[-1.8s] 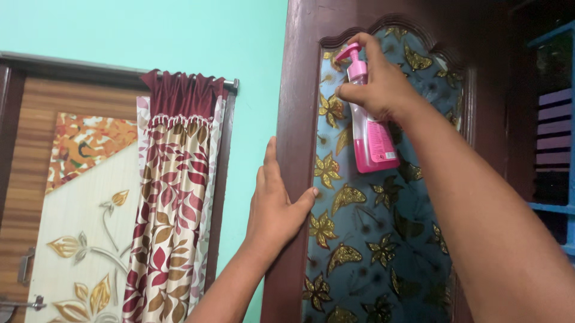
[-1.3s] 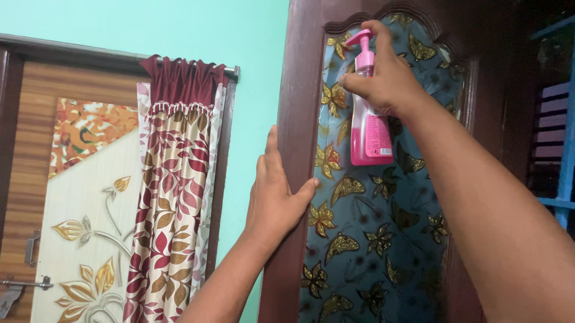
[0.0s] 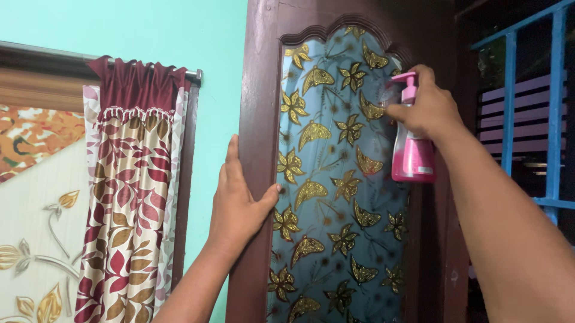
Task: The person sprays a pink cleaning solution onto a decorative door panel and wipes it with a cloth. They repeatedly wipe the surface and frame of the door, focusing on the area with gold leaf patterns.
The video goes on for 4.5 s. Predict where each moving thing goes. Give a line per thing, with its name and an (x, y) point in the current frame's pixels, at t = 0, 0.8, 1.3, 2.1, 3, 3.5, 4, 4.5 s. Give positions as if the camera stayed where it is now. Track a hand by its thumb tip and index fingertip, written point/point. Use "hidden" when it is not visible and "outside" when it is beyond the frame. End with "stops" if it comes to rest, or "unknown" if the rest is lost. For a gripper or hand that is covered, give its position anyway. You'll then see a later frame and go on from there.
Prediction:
pink pump spray bottle: (412, 142) (309, 66) (333, 59) (398, 98) (340, 177) (385, 203) (414, 269) outside
brown door with gold-patterned glass panel: (341, 229) (345, 234) (347, 232) (341, 231) (348, 224) (344, 218) (338, 209) (330, 217)
left hand: (277, 188)/(229, 136) (275, 190)/(226, 132) (276, 190)/(227, 134) (275, 188)/(225, 136) (260, 273)/(239, 251) (254, 283)/(237, 265) (248, 304)/(227, 277) outside/(225, 316)
right hand: (392, 115)/(417, 69) (277, 32)/outside (305, 24)/outside (379, 63)/(424, 13) (302, 142)/(318, 89) (352, 169)/(376, 120) (385, 231)/(414, 184) (380, 319)/(400, 269)

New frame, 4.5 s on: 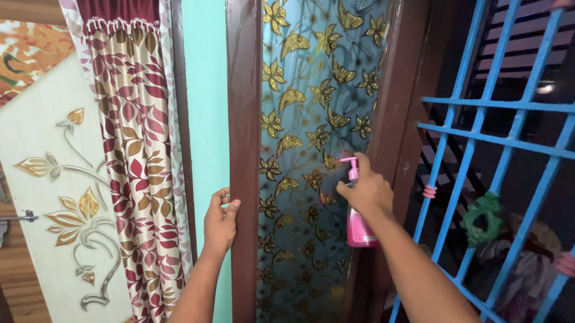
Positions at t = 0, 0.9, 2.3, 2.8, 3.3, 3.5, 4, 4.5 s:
pink pump spray bottle: (359, 215) (336, 304) outside outside outside outside hidden hidden
beige cleaning cloth: hidden hidden outside outside outside outside (336, 294) (346, 256)
brown door with gold-patterned glass panel: (312, 121) (308, 183) stops
left hand: (238, 202)/(230, 190) (242, 289)/(206, 278) outside outside outside outside (331, 291)/(326, 265) (276, 201)/(266, 178)
right hand: (339, 186)/(358, 154) (332, 279)/(366, 253) outside outside outside outside (345, 290)/(341, 283) (370, 187)/(357, 188)

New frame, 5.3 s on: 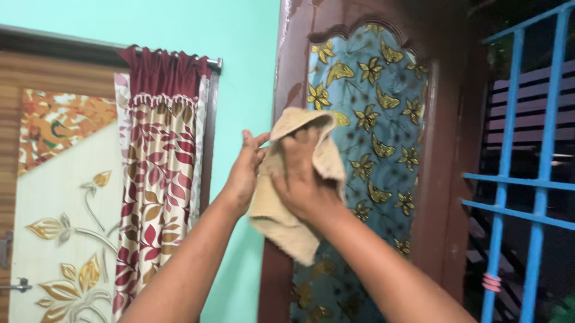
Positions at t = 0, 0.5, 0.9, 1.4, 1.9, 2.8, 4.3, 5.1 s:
beige cleaning cloth: (292, 184) (295, 135) (286, 76) (292, 50) (361, 51) (400, 67) (341, 22) (394, 56)
brown door with gold-patterned glass panel: (358, 206) (359, 205) (355, 200) (353, 202) (352, 209) (338, 214) (352, 204) (350, 214)
left hand: (246, 134)/(275, 138) (249, 134)/(277, 134) (307, 162)/(268, 144) (312, 173)/(270, 154) (308, 173)/(269, 153) (290, 166)/(262, 162) (307, 116)/(268, 77) (306, 117)/(270, 76)
right hand: (275, 172)/(285, 135) (267, 125)/(276, 87) (269, 61)/(278, 24) (278, 26)/outside (352, 29)/outside (392, 57)/(417, 19) (306, 12)/outside (389, 31)/outside

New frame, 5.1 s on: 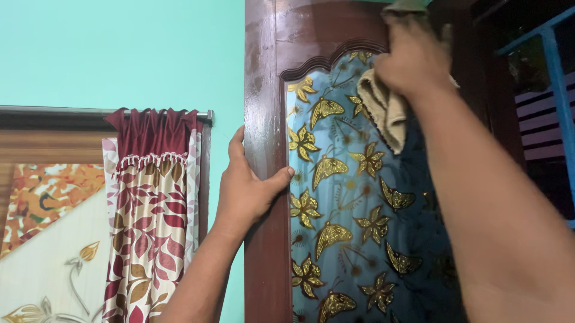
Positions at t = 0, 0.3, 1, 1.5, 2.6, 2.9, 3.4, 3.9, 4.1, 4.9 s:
beige cleaning cloth: (394, 85) (442, 95) (335, 88) (312, 78) (297, 95) (321, 106) (423, 85) (466, 120) (469, 154) (315, 167)
brown door with gold-patterned glass panel: (373, 283) (373, 289) (360, 281) (360, 285) (360, 285) (367, 277) (372, 277) (370, 284) (369, 289) (349, 297)
left hand: (290, 172)/(240, 127) (289, 173)/(237, 129) (287, 173)/(232, 130) (286, 175)/(233, 132) (285, 173)/(237, 132) (286, 174)/(240, 134) (287, 174)/(247, 133) (286, 175)/(243, 134) (286, 173)/(238, 135) (276, 169)/(231, 139)
right hand: (383, 59)/(392, 11) (439, 66)/(464, 28) (321, 41)/outside (291, 61)/(257, 26) (263, 60)/(239, 44) (293, 49)/(266, 21) (410, 51)/(398, 8) (465, 91)/(455, 45) (470, 129)/(462, 79) (328, 184)/(307, 164)

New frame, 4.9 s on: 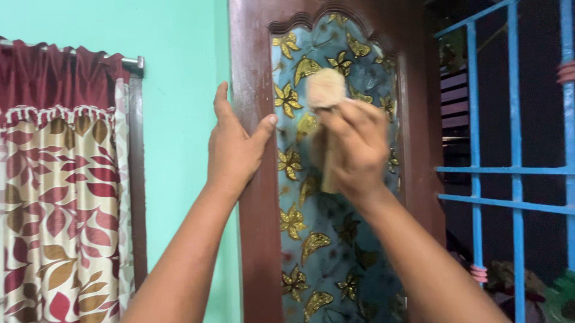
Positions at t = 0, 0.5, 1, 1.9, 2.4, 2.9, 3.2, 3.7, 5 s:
beige cleaning cloth: (326, 117) (262, 83) (253, 157) (263, 274) (262, 297) (274, 233) (245, 177) (238, 209) outside
brown door with gold-patterned glass panel: (341, 229) (341, 229) (346, 222) (337, 228) (337, 229) (336, 232) (334, 230) (337, 231) (321, 238)
left hand: (272, 121)/(219, 86) (238, 114)/(227, 98) (198, 161)/(247, 137) (239, 230)/(247, 227) (238, 240)/(254, 241) (241, 256)/(239, 240) (241, 257)/(239, 240) (229, 290)/(243, 280) (266, 226)/(259, 197)
right hand: (334, 133)/(323, 112) (254, 97)/(241, 59) (251, 182)/(235, 147) (247, 301)/(237, 272) outside/(238, 295) (272, 191)/(265, 171) (237, 127)/(232, 96) (221, 191)/(237, 146) outside

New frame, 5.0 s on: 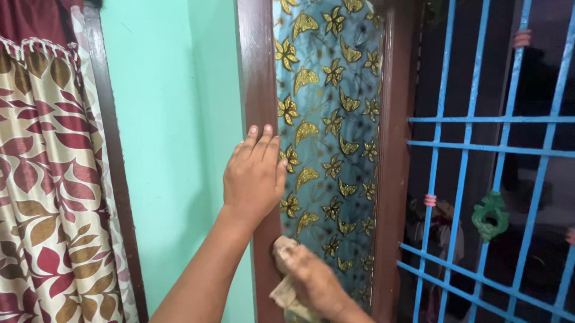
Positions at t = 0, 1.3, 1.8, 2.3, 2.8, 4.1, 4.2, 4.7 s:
beige cleaning cloth: (292, 278) (295, 72) (297, 42) (314, 52) (334, 39) (370, 108) (366, 103) (317, 92)
brown door with gold-patterned glass panel: (330, 169) (343, 160) (341, 159) (342, 160) (341, 161) (339, 161) (340, 160) (345, 156)
left hand: (282, 161)/(275, 137) (291, 130)/(286, 94) (319, 117)/(300, 71) (319, 117)/(302, 74) (318, 117)/(301, 75) (310, 112)/(290, 76) (310, 113)/(295, 78) (304, 111)/(298, 81)
right hand: (294, 275)/(287, 257) (283, 101)/(286, 58) (282, 39)/outside (311, 36)/outside (331, 12)/outside (361, 98)/(379, 69) (357, 88)/(376, 59) (301, 104)/(309, 63)

